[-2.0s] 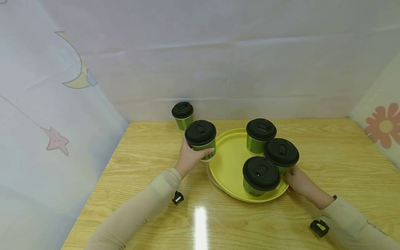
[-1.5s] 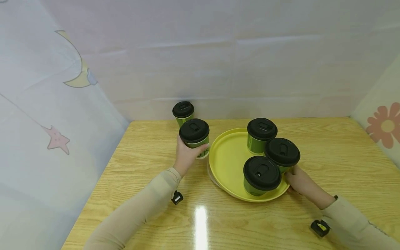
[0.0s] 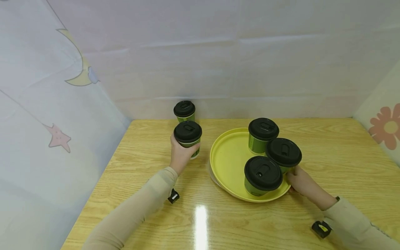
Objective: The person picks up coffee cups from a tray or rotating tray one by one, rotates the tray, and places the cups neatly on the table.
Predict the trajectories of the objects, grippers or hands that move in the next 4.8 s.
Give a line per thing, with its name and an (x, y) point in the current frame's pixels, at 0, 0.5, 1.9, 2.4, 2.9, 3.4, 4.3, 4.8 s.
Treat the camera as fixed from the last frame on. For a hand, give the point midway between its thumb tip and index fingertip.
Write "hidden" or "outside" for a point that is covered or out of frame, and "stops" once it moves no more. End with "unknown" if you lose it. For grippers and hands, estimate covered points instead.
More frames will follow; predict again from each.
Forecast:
green paper coffee cup with black lid: (189, 138) (186, 138) (183, 135) (182, 134) stops
left hand: (192, 136) (189, 136) (186, 133) stops

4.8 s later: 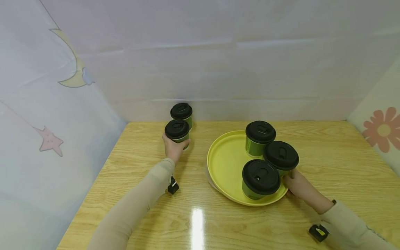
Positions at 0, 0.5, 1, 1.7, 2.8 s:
left hand: (181, 134) (181, 134) (180, 140) (179, 146) (190, 151)

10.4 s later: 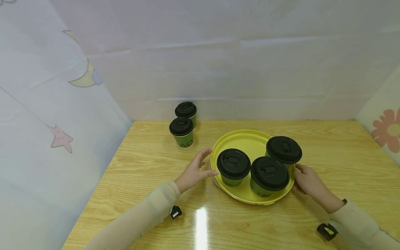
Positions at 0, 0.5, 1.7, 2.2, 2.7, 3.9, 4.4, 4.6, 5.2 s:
green paper coffee cup with black lid: (234, 167) (234, 167) (234, 167) (228, 162) (228, 160) (223, 154) (218, 151) (215, 150) (202, 149)
left hand: (217, 159) (218, 160) (221, 162) (224, 162) (226, 159) (228, 154) (223, 150) (220, 149) (207, 149)

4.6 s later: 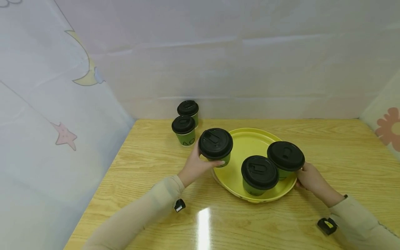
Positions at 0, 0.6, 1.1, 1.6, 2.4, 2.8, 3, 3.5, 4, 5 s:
green paper coffee cup with black lid: (216, 147) (204, 146) (199, 148) (197, 151) (195, 157) (192, 156) stops
left hand: (221, 147) (209, 147) (205, 147) (203, 151) (200, 156) (196, 155) (195, 155) (189, 157) (195, 155) (197, 155)

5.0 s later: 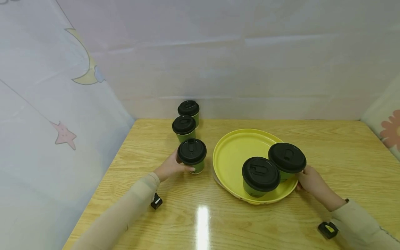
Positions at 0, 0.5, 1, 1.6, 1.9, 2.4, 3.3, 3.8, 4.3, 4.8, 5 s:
green paper coffee cup with black lid: (193, 156) (189, 153) (190, 156) (187, 154) (187, 154) (187, 154) (184, 152) stops
left hand: (198, 156) (193, 154) (193, 156) (186, 155) (186, 160) (190, 155) (189, 151) (189, 150) stops

